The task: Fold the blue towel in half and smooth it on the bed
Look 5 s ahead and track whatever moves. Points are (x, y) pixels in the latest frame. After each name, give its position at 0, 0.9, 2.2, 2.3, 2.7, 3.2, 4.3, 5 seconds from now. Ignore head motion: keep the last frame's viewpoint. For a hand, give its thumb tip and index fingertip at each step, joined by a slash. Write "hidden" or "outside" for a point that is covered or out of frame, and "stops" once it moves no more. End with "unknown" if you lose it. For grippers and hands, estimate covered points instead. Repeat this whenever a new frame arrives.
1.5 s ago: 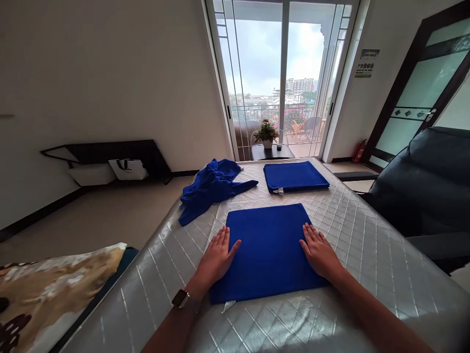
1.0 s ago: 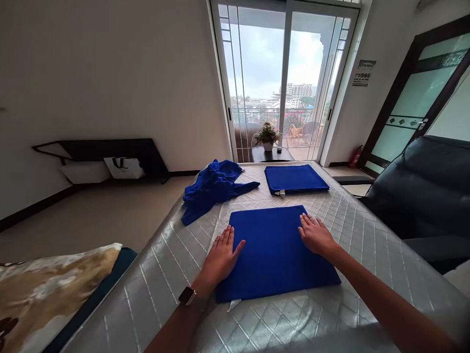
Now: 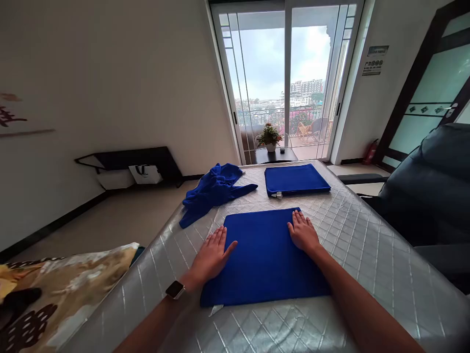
left hand: (238, 242)/(229, 228) (250, 224)/(243, 215) (245, 224)/(235, 215) (244, 224)/(234, 215) (245, 224)/(234, 215) (294, 218)/(288, 210) (245, 222)/(238, 213) (244, 222)/(238, 213)

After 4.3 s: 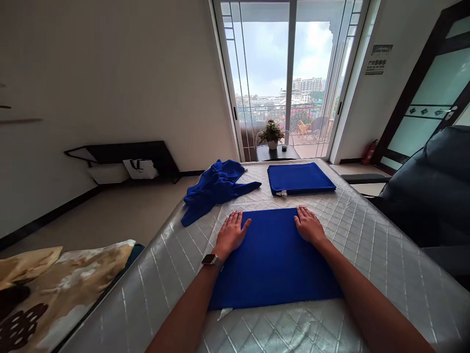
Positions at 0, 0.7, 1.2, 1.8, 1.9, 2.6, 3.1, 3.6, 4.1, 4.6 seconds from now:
left hand: (250, 221)/(242, 212) (250, 221)/(242, 212) (250, 221)/(241, 211) (257, 218)/(247, 208) (272, 218)/(264, 208) (272, 231)/(269, 218) (248, 236)/(240, 223) (249, 236)/(240, 222) (248, 235)/(239, 223) (287, 246)/(281, 228)
right hand: (296, 216)/(298, 207) (296, 217)/(298, 207) (298, 229)/(301, 216) (297, 226)/(301, 215) (297, 227)/(301, 215) (298, 227)/(301, 215) (298, 228)/(301, 216) (300, 232)/(303, 219) (301, 242)/(304, 226) (301, 241)/(304, 226)

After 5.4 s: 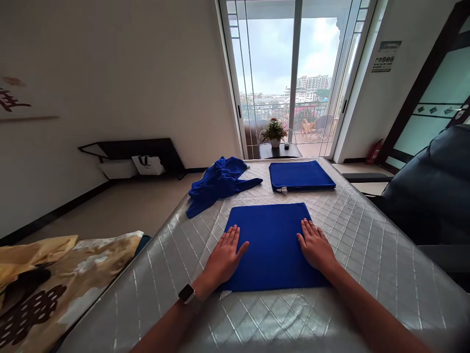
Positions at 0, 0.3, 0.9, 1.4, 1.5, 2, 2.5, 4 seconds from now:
right hand: (299, 236)/(302, 222) (299, 236)/(302, 222) (302, 244)/(306, 229) (302, 248)/(306, 232) (301, 247)/(306, 231) (302, 249)/(304, 233) (303, 249)/(306, 232) (305, 267)/(306, 247)

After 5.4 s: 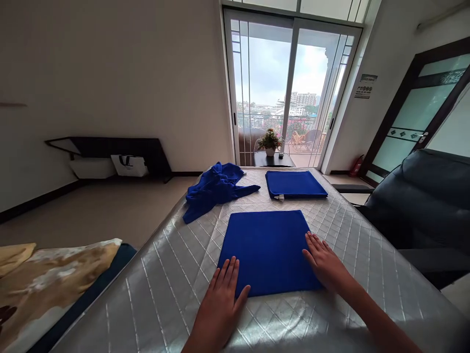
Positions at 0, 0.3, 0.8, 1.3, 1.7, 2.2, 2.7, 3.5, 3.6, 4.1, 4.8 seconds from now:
left hand: (247, 288)/(240, 261) (246, 287)/(239, 261) (310, 255)/(302, 237) (260, 245)/(252, 230) (247, 244)/(236, 229) (247, 244)/(237, 229) (246, 245)/(235, 230) (291, 229)/(282, 217) (300, 225)/(292, 215) (267, 222)/(262, 213) (253, 221)/(242, 213)
right hand: (305, 254)/(306, 239) (298, 244)/(301, 230) (301, 246)/(299, 232) (299, 243)/(301, 230) (299, 244)/(301, 231) (294, 228)/(296, 218) (291, 220)/(294, 212) stops

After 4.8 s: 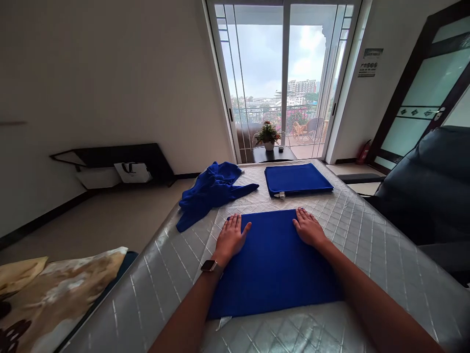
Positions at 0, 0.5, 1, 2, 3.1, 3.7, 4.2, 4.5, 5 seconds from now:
left hand: (251, 225)/(240, 215) (251, 225)/(241, 215) (250, 225)/(240, 215) (293, 221)/(286, 212) (248, 224)/(238, 216) (248, 225)/(239, 216) (248, 226)/(238, 216) (248, 226)/(238, 215) (274, 226)/(267, 214)
right hand: (294, 220)/(297, 210) (294, 220)/(296, 208) (293, 218)/(296, 208) (295, 218)/(296, 207) (295, 219)/(296, 208) (295, 219)/(297, 209) (297, 235)/(301, 222) unknown

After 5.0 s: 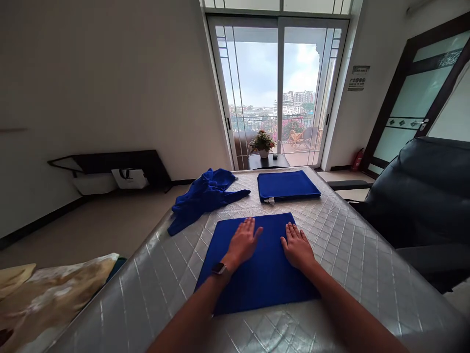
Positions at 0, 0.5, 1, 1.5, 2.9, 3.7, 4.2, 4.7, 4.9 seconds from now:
left hand: (261, 230)/(255, 219) (273, 242)/(268, 229) (238, 246)/(231, 233) (239, 246)/(230, 233) (271, 264)/(265, 245) (236, 273)/(228, 252) (246, 276)/(240, 251) (295, 289)/(290, 259) (259, 292)/(255, 263)
right hand: (283, 238)/(287, 225) (283, 239)/(287, 225) (283, 238)/(288, 226) (284, 241)/(289, 228) (287, 252)/(291, 236) (289, 264)/(292, 246) (289, 271)/(294, 251) stops

